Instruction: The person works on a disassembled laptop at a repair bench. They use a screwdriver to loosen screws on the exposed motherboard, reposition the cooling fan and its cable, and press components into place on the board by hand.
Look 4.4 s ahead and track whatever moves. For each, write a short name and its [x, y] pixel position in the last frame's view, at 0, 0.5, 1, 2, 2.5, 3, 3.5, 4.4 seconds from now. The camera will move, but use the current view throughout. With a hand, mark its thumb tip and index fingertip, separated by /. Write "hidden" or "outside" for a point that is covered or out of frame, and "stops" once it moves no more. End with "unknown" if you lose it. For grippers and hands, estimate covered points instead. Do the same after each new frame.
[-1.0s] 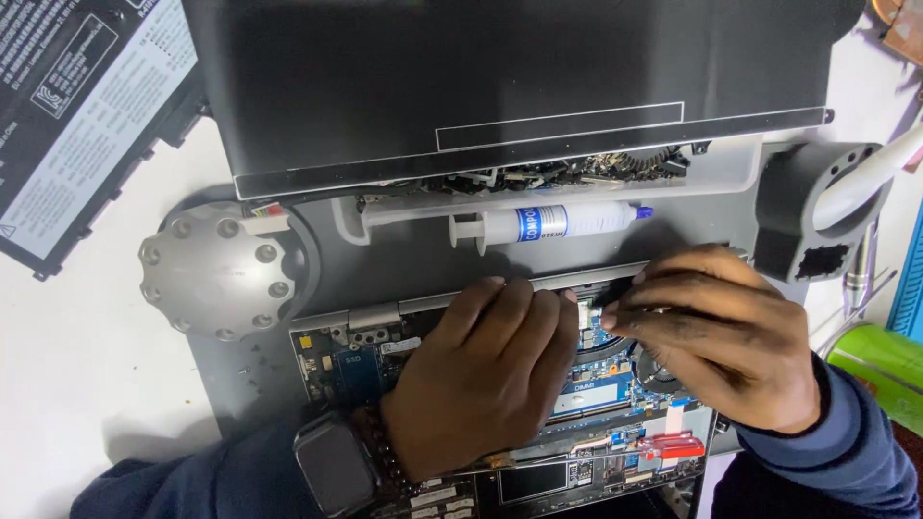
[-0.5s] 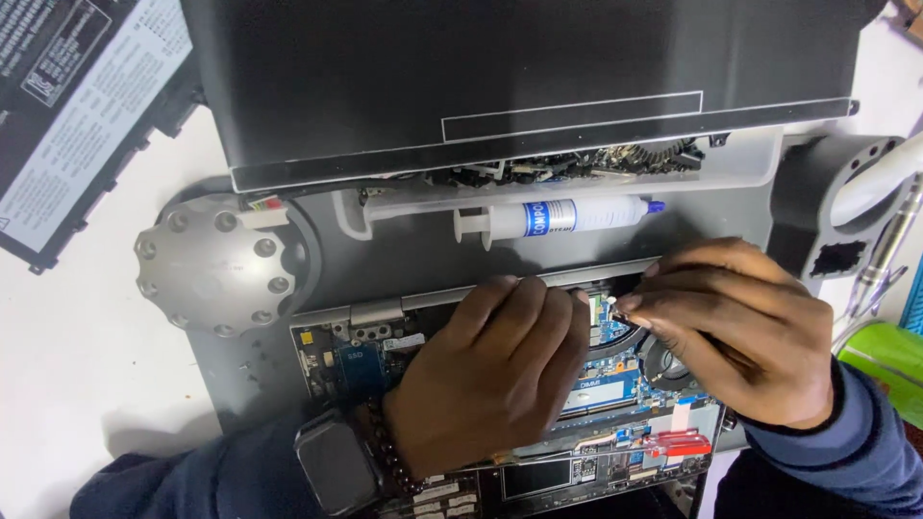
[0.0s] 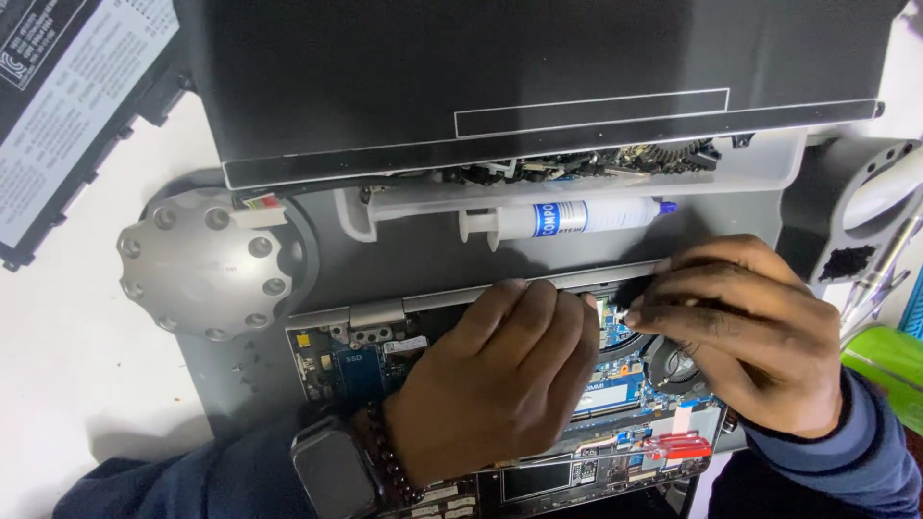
left hand: [595, 357]/[586, 302] [598, 354]/[585, 310] [600, 376]/[590, 332] [601, 382]/[593, 335] [602, 383]/[594, 334] [605, 379]/[592, 333] [604, 383]/[600, 338] [615, 358]/[597, 346]
right hand: [676, 318]/[636, 318] [679, 330]/[634, 325] [674, 346]/[634, 330] [672, 330]/[633, 326] [676, 326]/[634, 321] [677, 326]/[633, 322] [681, 335]/[632, 320] [687, 329]/[633, 320]

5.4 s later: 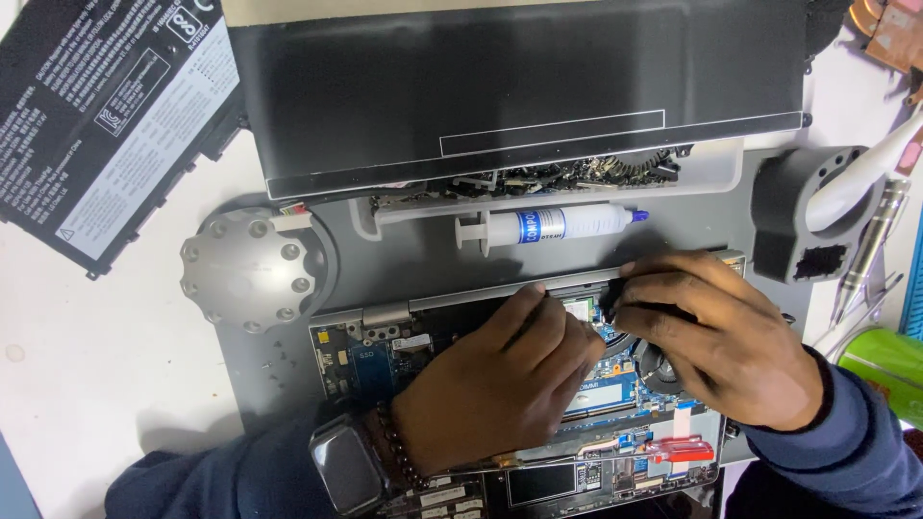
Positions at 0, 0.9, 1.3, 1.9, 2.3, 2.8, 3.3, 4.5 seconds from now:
left hand: [589, 362]/[580, 338] [591, 380]/[588, 341] [592, 380]/[596, 331] [587, 375]/[598, 336] [589, 377]/[597, 338] [588, 372]/[596, 340] [584, 365]/[602, 335] [591, 377]/[593, 345]
right hand: [666, 324]/[617, 320] [666, 320]/[614, 321] [672, 317]/[616, 321] [676, 359]/[622, 327] [646, 336]/[636, 306] [655, 348]/[627, 318] [765, 382]/[742, 341] [696, 385]/[656, 360]

